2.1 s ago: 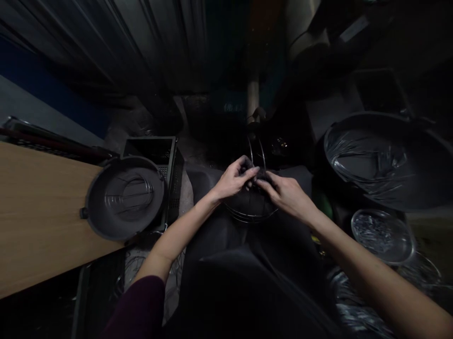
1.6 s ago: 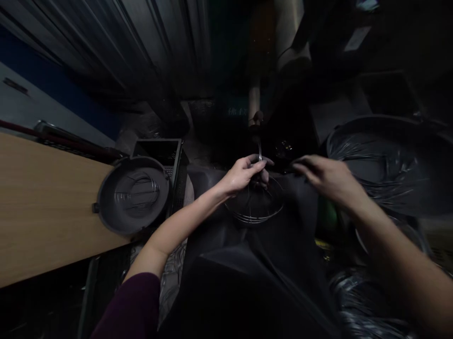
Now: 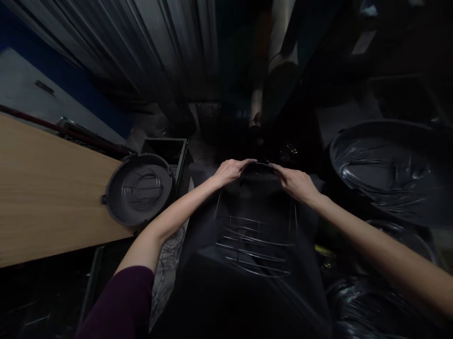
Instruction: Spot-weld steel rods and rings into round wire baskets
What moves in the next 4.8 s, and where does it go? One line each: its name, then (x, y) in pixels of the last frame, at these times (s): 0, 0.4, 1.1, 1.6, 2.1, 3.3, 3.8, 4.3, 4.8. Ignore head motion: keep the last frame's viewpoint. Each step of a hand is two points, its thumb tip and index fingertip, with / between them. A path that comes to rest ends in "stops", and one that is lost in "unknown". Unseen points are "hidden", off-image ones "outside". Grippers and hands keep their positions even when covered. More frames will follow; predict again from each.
round wire basket with handles: (255, 235) (255, 232) (255, 216) (259, 209) (254, 207) (251, 204) (253, 188) (250, 157) (235, 154)
left hand: (247, 167)/(255, 160) (245, 158)/(254, 152) (245, 130)/(248, 128) (244, 127)/(250, 123) (247, 124)/(245, 127) (242, 127)/(242, 131) (211, 178)/(221, 180) (215, 145)/(221, 146) (211, 146)/(215, 143)
right hand: (277, 173)/(269, 163) (277, 164)/(266, 149) (275, 133)/(265, 127) (275, 128)/(267, 125) (272, 126)/(272, 132) (291, 143)/(289, 153) (338, 158)/(322, 162) (373, 241)/(387, 249) (383, 238)/(376, 237)

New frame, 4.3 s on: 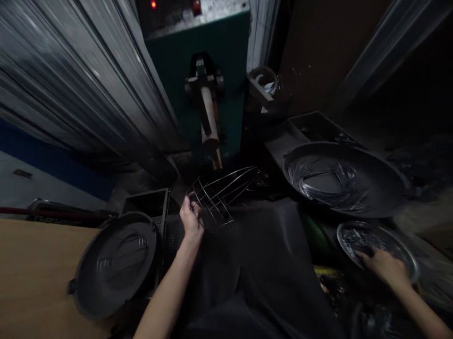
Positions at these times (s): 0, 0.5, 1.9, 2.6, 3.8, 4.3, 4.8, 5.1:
round wire basket with handles: (219, 198) (206, 198) (196, 190) (196, 190) (213, 209) (222, 202) (207, 196) (202, 196)
left hand: (187, 195)/(194, 194) (184, 196)/(188, 191) (176, 193)/(182, 190) (174, 188)/(180, 185) (179, 210)/(191, 209) (196, 199)/(199, 201) (188, 194)/(193, 195) (181, 194)/(188, 195)
right hand: (356, 250)/(368, 254) (359, 243)/(357, 244) (219, 176)/(225, 176) (218, 172)/(224, 173) (220, 212)/(220, 215) (300, 231)/(295, 228) (355, 240)/(369, 249) (310, 211)/(312, 212)

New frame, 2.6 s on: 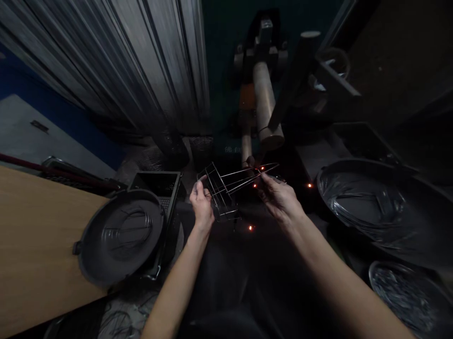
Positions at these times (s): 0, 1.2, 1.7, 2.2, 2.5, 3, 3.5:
round wire basket with handles: (225, 188) (239, 213) (248, 207) (235, 198) (230, 196) (224, 190) (221, 189)
left hand: (200, 180)/(206, 177) (198, 205)/(210, 205) (219, 196)/(222, 200) (215, 190)/(218, 191) (207, 189)/(213, 191) (199, 188)/(207, 191) (199, 183)/(206, 187)
right hand: (259, 174)/(264, 177) (250, 221)/(246, 223) (338, 264)/(331, 258) (399, 289)/(418, 304) (360, 245)/(360, 247) (264, 181)/(265, 183) (259, 177)/(263, 177)

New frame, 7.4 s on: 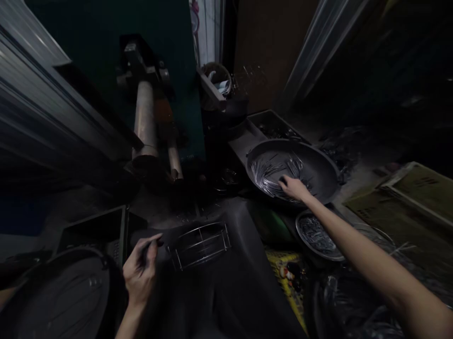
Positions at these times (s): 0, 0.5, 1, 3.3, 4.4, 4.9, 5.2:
round wire basket: (200, 246) (200, 246) (204, 247) (178, 204) (178, 204) (188, 203) (181, 202)
curved wire handle: hidden (251, 207) (198, 210) (183, 181) hidden hidden hidden
curved wire handle: hidden hidden hidden hidden (201, 152) (187, 177) (175, 178)
left hand: (153, 245)/(159, 239) (243, 245)/(259, 236) (199, 269)/(180, 229) (143, 236)/(112, 222) (210, 211)/(219, 216) (166, 202)/(143, 179) (159, 204)/(130, 185)
right hand: (279, 181)/(279, 180) (240, 144)/(260, 151) (184, 206)/(190, 207) (266, 181)/(268, 181) (200, 167)/(200, 173) (176, 163)/(183, 164) (164, 162)/(176, 165)

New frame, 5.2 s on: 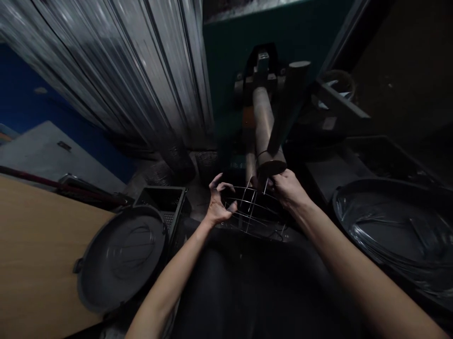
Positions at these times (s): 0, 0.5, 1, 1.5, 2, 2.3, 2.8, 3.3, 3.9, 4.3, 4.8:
round wire basket: (258, 210) (253, 209) (260, 229) (287, 328) (267, 305) (261, 304) (261, 297) (253, 295) (257, 297) (260, 297) (257, 294)
curved wire handle: (266, 184) (274, 190) (281, 195) (276, 217) (264, 233) (268, 239) (271, 238) (286, 248) (276, 256) (295, 256) (259, 237)
left hand: (238, 203)/(221, 175) (235, 199)/(218, 171) (243, 227)/(241, 202) (248, 274)/(235, 227) (261, 277)/(261, 251) (285, 279)/(283, 254) (272, 261)/(275, 250) (266, 227)/(267, 214) (259, 216)/(268, 213) (257, 215)/(266, 212) (236, 319)/(245, 286)
right hand: (263, 165)/(269, 171) (259, 164)/(264, 168) (281, 171)/(281, 172) (329, 251)/(319, 241) (280, 240)/(271, 229) (259, 228)/(254, 223) (271, 231)/(266, 223) (261, 308)/(257, 315) (270, 310)/(250, 282) (284, 312)/(280, 304) (253, 260)/(260, 261)

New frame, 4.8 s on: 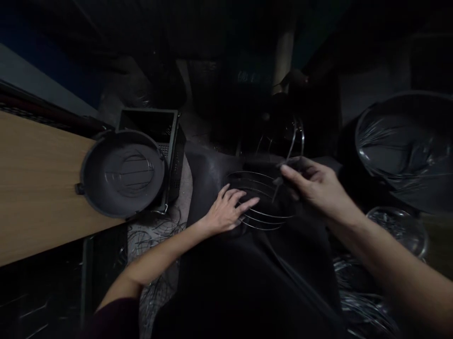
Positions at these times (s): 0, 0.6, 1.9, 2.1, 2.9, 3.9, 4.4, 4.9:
round wire basket: (260, 201) (296, 142) (294, 115) (288, 117) (282, 107) (274, 184) (270, 182) (300, 186)
curved wire handle: (292, 146) (353, 60) (331, 90) (325, 86) hidden hidden hidden hidden
left hand: (243, 217)/(255, 195) (281, 152)/(288, 117) (279, 115)/(283, 63) unknown
right hand: (282, 170)/(282, 173) (333, 68)/(329, 82) (333, 32)/(339, 50) (329, 38)/(337, 49) (313, 19)/(327, 27) (292, 163)/(288, 157) (273, 168)/(271, 165) (377, 132)/(352, 107)

